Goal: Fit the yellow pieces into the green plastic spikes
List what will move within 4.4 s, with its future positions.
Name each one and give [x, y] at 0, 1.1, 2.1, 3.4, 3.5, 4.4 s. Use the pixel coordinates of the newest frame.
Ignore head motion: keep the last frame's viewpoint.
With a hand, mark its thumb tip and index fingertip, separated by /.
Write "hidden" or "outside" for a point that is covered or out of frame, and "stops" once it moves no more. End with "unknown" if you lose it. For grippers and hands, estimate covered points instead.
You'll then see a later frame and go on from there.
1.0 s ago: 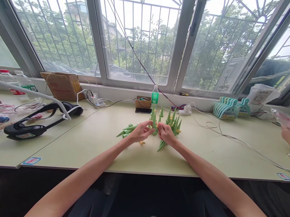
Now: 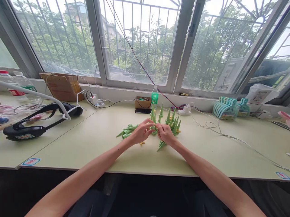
green plastic spike: [155, 128] [155, 131] [154, 127] [155, 126] [154, 126] [154, 122]
left hand: [155, 130]/[157, 128] [155, 126]/[153, 123] [155, 130]/[153, 129] [150, 120]/[150, 128] [151, 120]/[149, 133] [155, 129]/[153, 129]

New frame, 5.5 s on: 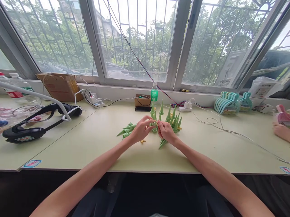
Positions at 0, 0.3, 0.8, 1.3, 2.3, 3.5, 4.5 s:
left hand: [155, 126]/[157, 124] [156, 124]/[151, 123] [156, 123]/[151, 130] [156, 127]/[153, 127] [156, 129]/[154, 127] [153, 125]/[149, 125] [156, 125]/[151, 127]

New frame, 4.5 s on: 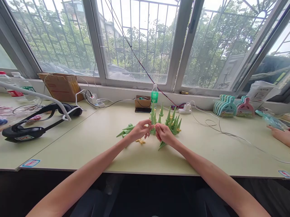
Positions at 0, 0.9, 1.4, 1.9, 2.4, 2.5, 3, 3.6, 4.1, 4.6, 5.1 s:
left hand: [156, 127]/[151, 128] [156, 130]/[157, 130] [155, 126]/[152, 130] [156, 126]/[152, 130] [157, 129]/[153, 130] [158, 128]/[152, 129] [155, 125]/[153, 130] [155, 127]/[159, 126] [156, 129]/[159, 127] [155, 124]/[158, 128] [156, 127]/[153, 133]
right hand: [156, 125]/[158, 133] [156, 126]/[162, 136] [155, 124]/[160, 136] [156, 124]/[160, 134] [155, 124]/[160, 133] [156, 124]/[160, 133] [155, 124]/[158, 133] [152, 130]/[159, 136] [151, 132]/[158, 137] [150, 131]/[158, 138] [149, 132]/[156, 139]

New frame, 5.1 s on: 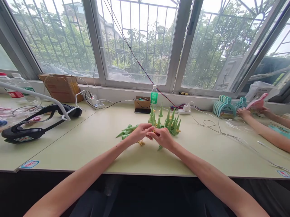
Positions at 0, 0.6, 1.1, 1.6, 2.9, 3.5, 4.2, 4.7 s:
green plastic spike: [154, 125] [154, 125] [153, 125] [150, 131] [148, 130] stops
small yellow plastic piece: [154, 130] [154, 130] [153, 129] [150, 134] [143, 130] [142, 129] [143, 130] hidden
left hand: [155, 128]/[153, 134] [155, 127]/[151, 133] [155, 124]/[153, 132] [155, 130]/[151, 133] [140, 138]/[141, 138] [140, 138]/[139, 139] [145, 129]/[141, 131] [149, 125]/[146, 128]
right hand: [148, 133]/[155, 140] [148, 132]/[155, 139] [148, 133]/[156, 140] [153, 128]/[158, 137] [149, 137]/[153, 138] [150, 134]/[151, 137] [151, 130]/[152, 135] [150, 134]/[151, 139]

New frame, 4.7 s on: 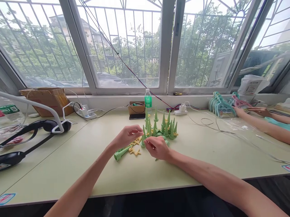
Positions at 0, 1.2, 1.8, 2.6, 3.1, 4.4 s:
left hand: [144, 133]/[141, 137] [146, 136]/[145, 140] [138, 131]/[140, 135] [148, 132]/[146, 130] [150, 138]/[149, 140] [150, 134]/[148, 136]
right hand: [146, 142]/[148, 148] [149, 139]/[149, 140] [149, 140]/[144, 139] [152, 132]/[152, 134] stops

